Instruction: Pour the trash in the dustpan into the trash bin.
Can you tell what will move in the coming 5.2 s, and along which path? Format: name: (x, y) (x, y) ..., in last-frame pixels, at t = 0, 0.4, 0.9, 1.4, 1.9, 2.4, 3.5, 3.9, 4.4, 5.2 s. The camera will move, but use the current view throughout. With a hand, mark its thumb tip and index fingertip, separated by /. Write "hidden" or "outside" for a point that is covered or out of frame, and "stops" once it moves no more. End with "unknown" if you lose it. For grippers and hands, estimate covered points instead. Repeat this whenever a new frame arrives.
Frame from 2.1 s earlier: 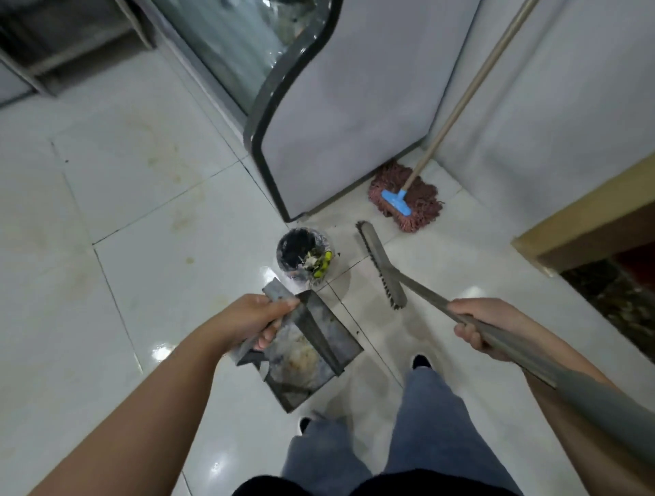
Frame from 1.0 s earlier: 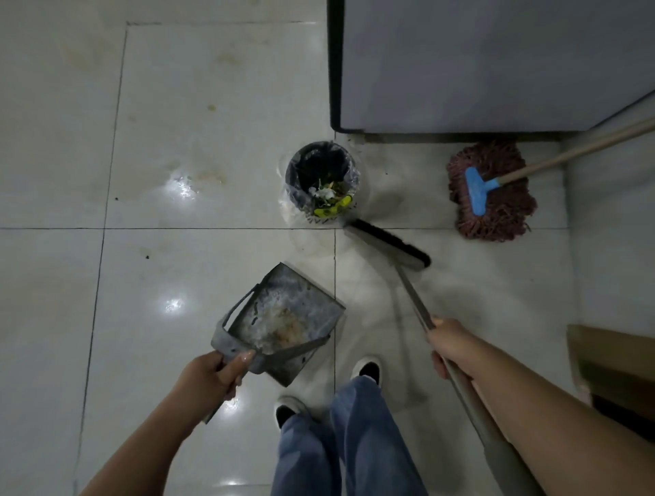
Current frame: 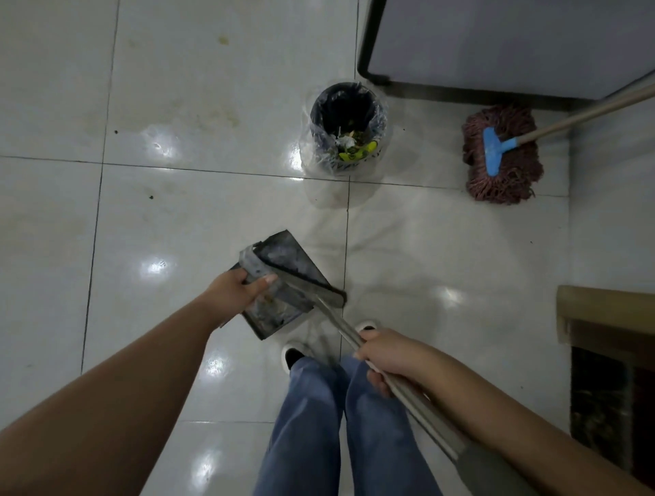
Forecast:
gray metal dustpan: (278, 286) (266, 300) (263, 326) (261, 335) (368, 90) outside outside outside outside outside
gray broom with yellow loop: (368, 353) (444, 317) (364, 341) (555, 374) outside (628, 123) (480, 142) (470, 156) (465, 164) (466, 176)
left hand: (274, 274)/(262, 289) (266, 311)/(251, 330) (256, 296)/(249, 314) (265, 271)/(243, 313) outside outside outside (622, 2)/outside outside outside
right hand: (363, 354)/(354, 359) (428, 315)/(431, 314) (353, 344)/(343, 347) (534, 368)/(507, 344) (635, 192)/outside (586, 103)/(624, 93) (478, 112)/(476, 112) (462, 131)/(466, 136) (461, 139)/(468, 140) (466, 146)/(462, 152)

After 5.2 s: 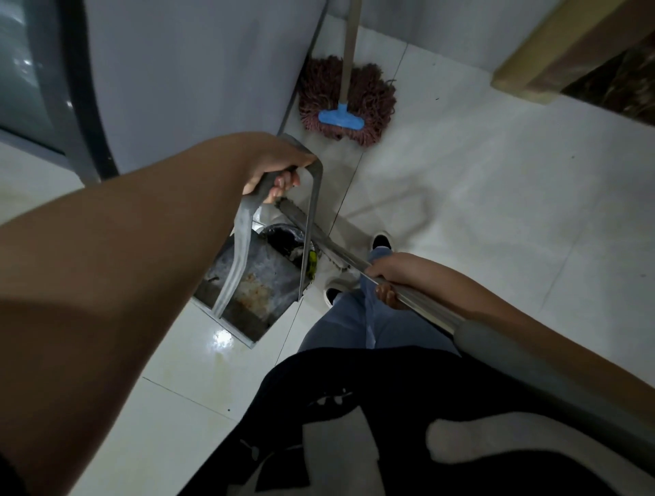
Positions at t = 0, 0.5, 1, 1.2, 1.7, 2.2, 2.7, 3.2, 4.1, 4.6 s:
gray metal dustpan: (253, 288) (254, 286) (242, 332) (259, 368) outside (380, 440) (357, 408) (355, 406) (384, 428) (379, 428)
gray broom with yellow loop: (389, 286) (401, 286) (437, 282) (452, 274) (523, 296) (461, 347) (428, 339) (453, 354) (471, 369) (464, 348)
left hand: (315, 157)/(297, 178) (312, 161)/(292, 187) (227, 232)/(183, 280) (213, 267)/(184, 321) outside (374, 438)/(389, 463) (365, 408)/(377, 427) (360, 406)/(373, 423) (355, 403)/(368, 424) (381, 439)/(392, 455)
right hand: (366, 273)/(371, 282) (374, 274)/(381, 285) (392, 265)/(405, 279) (410, 262)/(419, 280) (484, 294)/(501, 308) (448, 342)/(455, 356) (419, 343)/(416, 343) (447, 359)/(439, 359) (460, 377)/(446, 365) (452, 358)/(442, 347)

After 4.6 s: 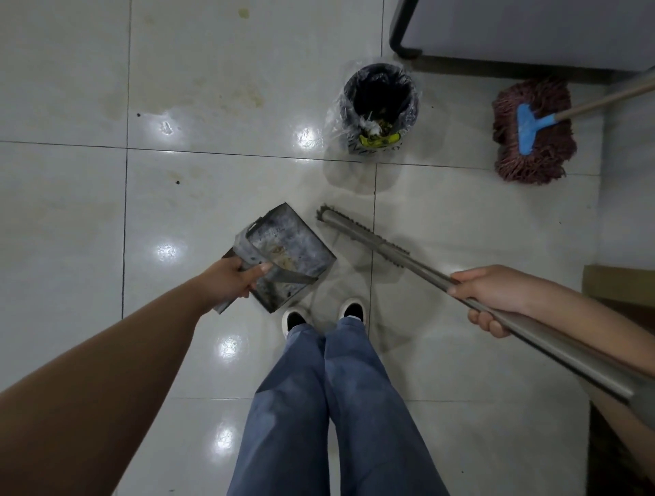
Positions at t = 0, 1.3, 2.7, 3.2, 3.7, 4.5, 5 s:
gray metal dustpan: (281, 256) (254, 295) outside outside outside outside outside
gray broom with yellow loop: (466, 297) (569, 375) outside outside outside outside outside
left hand: (270, 263)/(254, 285) (260, 249)/(241, 272) outside unknown
right hand: (448, 289)/(439, 278) (545, 352)/(556, 357) outside outside outside outside outside

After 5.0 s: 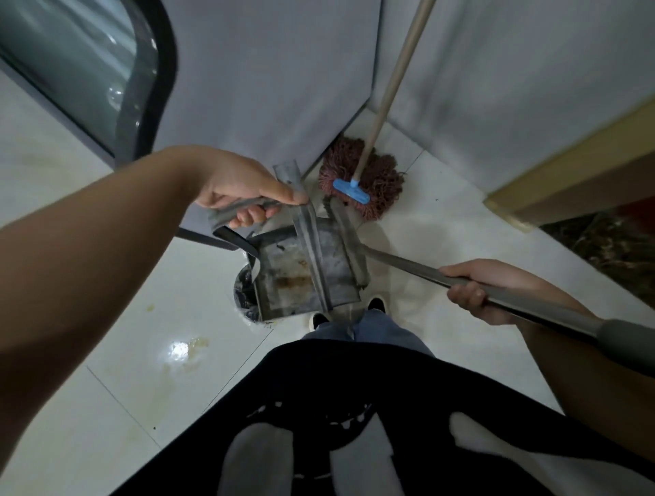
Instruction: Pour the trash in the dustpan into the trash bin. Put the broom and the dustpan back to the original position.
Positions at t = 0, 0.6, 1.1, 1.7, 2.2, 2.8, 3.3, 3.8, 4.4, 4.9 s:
gray metal dustpan: (297, 271) (354, 231) (313, 236) (317, 232) (316, 232) (316, 233) (322, 237) (313, 218) (311, 217) (309, 229)
gray broom with yellow loop: (466, 286) (497, 280) (432, 265) (393, 269) (396, 263) (404, 260) (396, 264) (374, 273) (373, 267) (373, 264)
left hand: (305, 204)/(270, 215) (346, 203)/(316, 206) (307, 209)/(290, 196) (294, 223)/(289, 209) (297, 201)/(291, 211) (304, 192)/(302, 198) (308, 188)/(297, 198) (304, 176)/(291, 182) (290, 182)/(280, 190) (279, 193)/(286, 199)
right hand: (438, 269)/(446, 282) (475, 262)/(484, 270) (408, 251)/(411, 257) (376, 257)/(381, 263) (382, 252)/(384, 258) (394, 247)/(393, 255) (383, 248)/(373, 256) (360, 254)/(357, 262) (360, 250)/(357, 260) (357, 246)/(347, 255)

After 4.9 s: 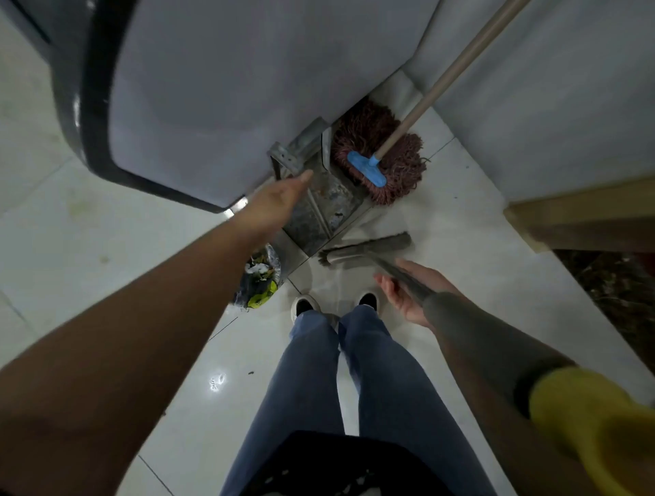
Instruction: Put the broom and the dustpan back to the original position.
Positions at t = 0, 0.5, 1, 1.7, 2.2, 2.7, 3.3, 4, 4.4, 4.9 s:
gray broom with yellow loop: (414, 288) (490, 352) hidden outside (232, 357) (162, 89) (216, 87) (246, 87) (237, 45) (237, 45)
left hand: (311, 170)/(312, 176) outside/(580, 441) unknown
right hand: (394, 259)/(384, 271) (410, 314)/(389, 303) unknown

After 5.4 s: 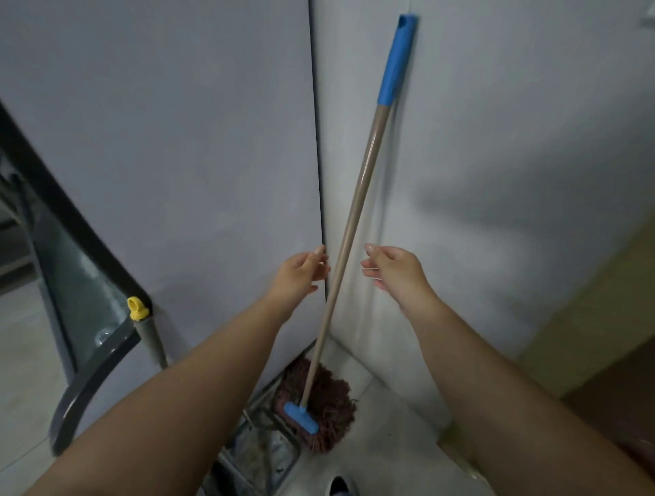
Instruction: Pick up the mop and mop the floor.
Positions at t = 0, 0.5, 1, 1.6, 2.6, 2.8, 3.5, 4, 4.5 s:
red string mop with blue grip: (351, 225) (351, 225) (363, 206) (394, 200) hidden hidden outside outside hidden
left hand: (321, 245)/(329, 256) (341, 207)/(348, 217) (352, 214)/(362, 225) (408, 230)/(430, 238) unknown
right hand: (365, 243)/(363, 257) (352, 203)/(357, 209) (350, 201)/(352, 200) (423, 212)/(438, 211) unknown

